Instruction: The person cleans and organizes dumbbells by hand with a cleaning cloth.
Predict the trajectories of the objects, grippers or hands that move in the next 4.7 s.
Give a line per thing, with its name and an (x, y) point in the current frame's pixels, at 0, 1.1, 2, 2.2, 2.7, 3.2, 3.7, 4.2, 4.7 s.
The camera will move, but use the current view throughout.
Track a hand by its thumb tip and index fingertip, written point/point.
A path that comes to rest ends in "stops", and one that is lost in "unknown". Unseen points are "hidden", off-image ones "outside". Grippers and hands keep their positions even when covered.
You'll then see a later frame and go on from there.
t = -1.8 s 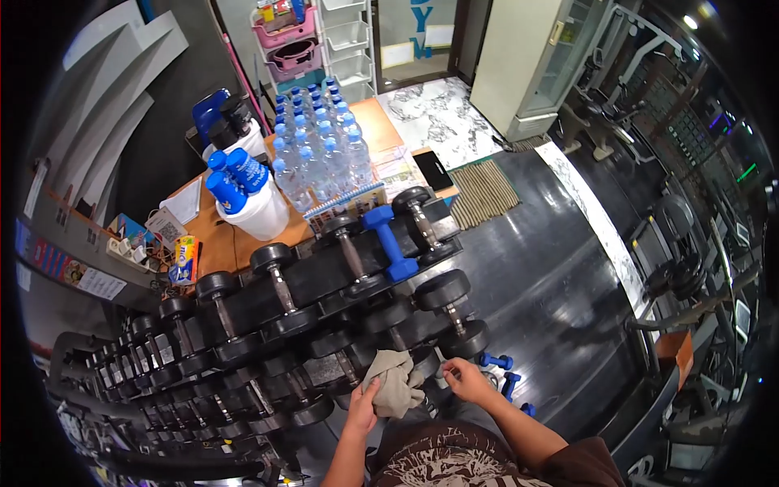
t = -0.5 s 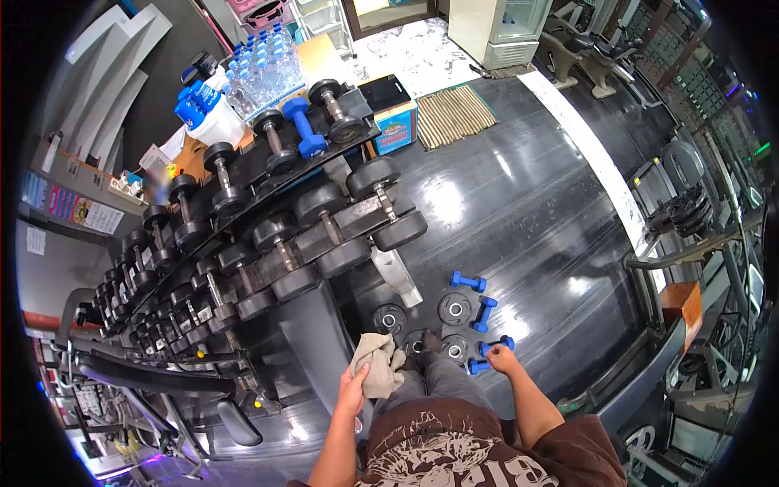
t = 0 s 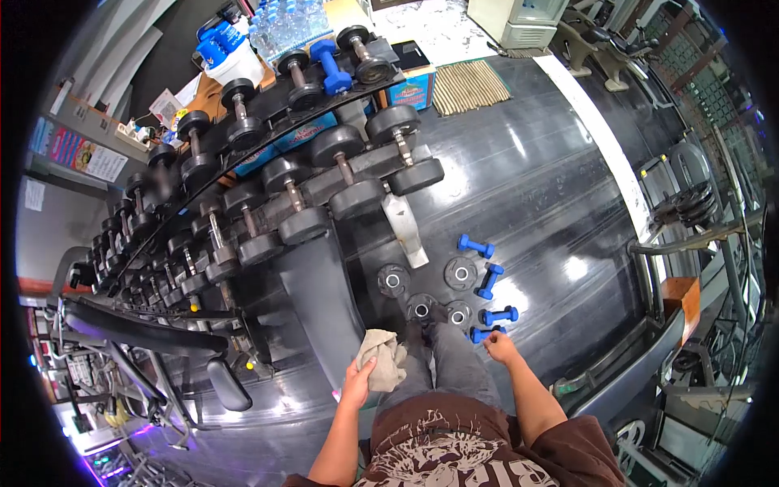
beige cleaning cloth: (381, 359) (456, 372) (451, 377) (456, 371) (436, 372) (350, 362) (352, 321) (336, 180) (269, 137)
blue hex dumbbell: hidden (473, 339) (474, 343) (487, 342) (518, 357) (408, 383) (412, 335) (376, 217) (303, 188)
left hand: (373, 359)/(376, 351) (460, 382)/(450, 379) (455, 386)/(448, 382) (457, 382)/(451, 377) (433, 375)/(424, 366) (362, 390)/(356, 367) (354, 355)/(352, 342) (335, 209)/(338, 205) (273, 155)/(272, 142)
right hand: (485, 340)/(488, 343) (488, 347)/(489, 345) (467, 345)/(472, 343) (478, 341)/(480, 341) (505, 357)/(506, 351) (388, 385)/(383, 374) (383, 330)/(379, 312) (353, 222)/(345, 213) (280, 190)/(284, 177)

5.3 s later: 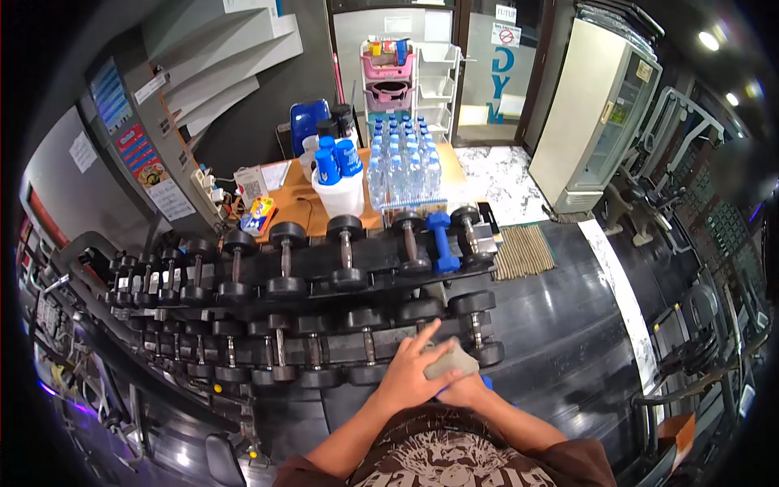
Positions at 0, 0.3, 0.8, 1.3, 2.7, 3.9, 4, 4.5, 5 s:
beige cleaning cloth: (452, 362) (447, 355) (423, 343) (414, 340) (506, 362) (383, 355) (370, 357) (302, 351) (295, 341)
blue hex dumbbell: (465, 385) (473, 373) (461, 388) (517, 384) (574, 314) (432, 258) (423, 256) (377, 247) (380, 252)
left hand: (458, 371)/(452, 342) (452, 373)/(450, 353) (410, 343)/(409, 336) (384, 319)/(414, 314) (491, 349)/(507, 348) (367, 346)/(376, 347) (341, 339)/(360, 341) (269, 346)/(289, 335) (264, 338)/(279, 319)
right hand: (426, 380)/(422, 366) (433, 375)/(433, 361) (433, 392)/(432, 368) (504, 400)/(511, 398) (575, 306)/(571, 312) (421, 235)/(429, 244) (410, 235)/(417, 242) (363, 238)/(368, 240) (365, 243)/(368, 245)

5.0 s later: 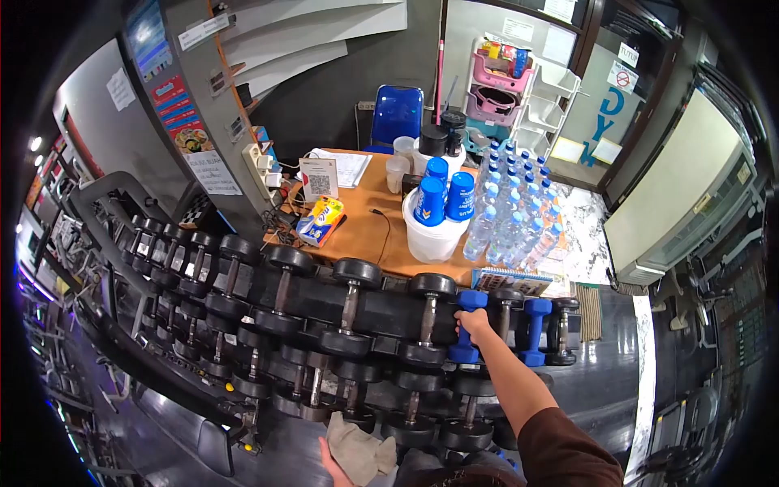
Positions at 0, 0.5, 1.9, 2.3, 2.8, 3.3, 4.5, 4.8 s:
beige cleaning cloth: (359, 449) (375, 458) outside outside outside outside outside outside
left hand: (320, 438)/(340, 415) (333, 445)/(362, 434) outside outside outside outside outside outside
right hand: (454, 313)/(457, 318) (454, 325)/(477, 315) outside outside outside outside outside outside

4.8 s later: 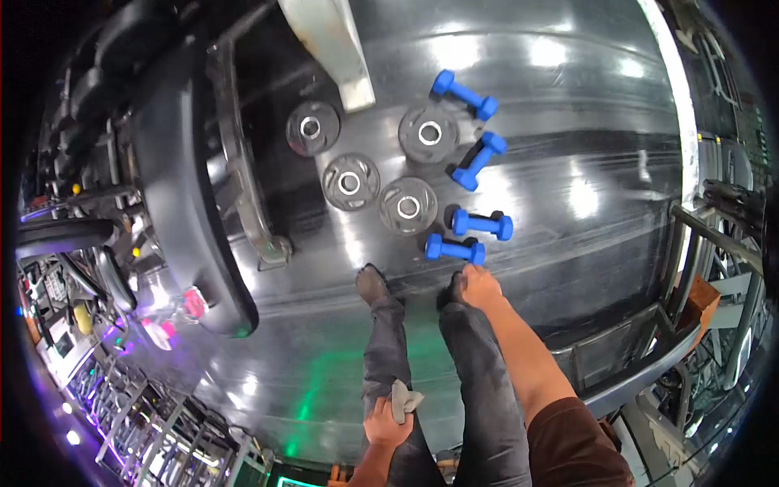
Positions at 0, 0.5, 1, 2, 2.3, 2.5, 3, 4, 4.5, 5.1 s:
beige cleaning cloth: (403, 401) (390, 395) (390, 393) outside hidden hidden hidden hidden hidden hidden
blue hex dumbbell: (455, 250) (451, 249) (455, 265) outside hidden hidden hidden hidden hidden hidden
left hand: (409, 411)/(397, 405) (395, 405)/(385, 393) (397, 405)/(386, 394) outside unknown
right hand: (465, 282)/(468, 273) (445, 255)/(446, 238) (445, 268)/(449, 258) outside unknown

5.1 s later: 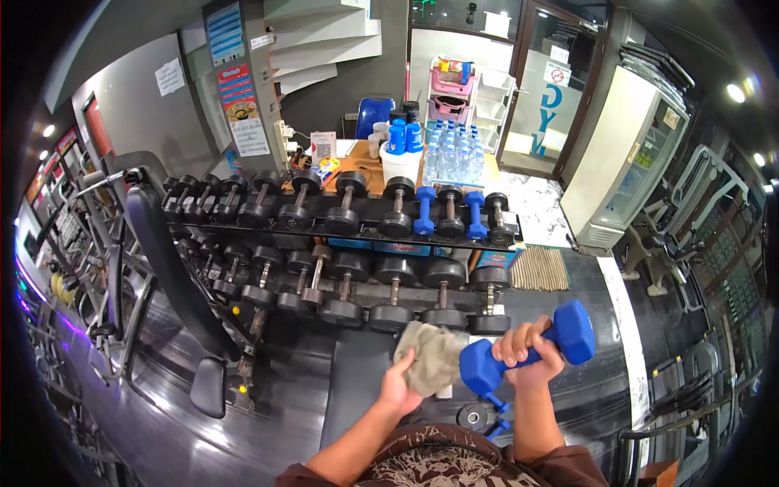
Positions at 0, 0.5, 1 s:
beige cleaning cloth: (430, 357) (404, 340) (362, 312)
blue hex dumbbell: (526, 351) (452, 339) (404, 308)
left hand: (413, 347)/(438, 340) (402, 348)/(416, 338) (350, 307)/(369, 305)
right hand: (538, 337)/(534, 341) (447, 330)/(449, 334) (392, 300)/(402, 308)

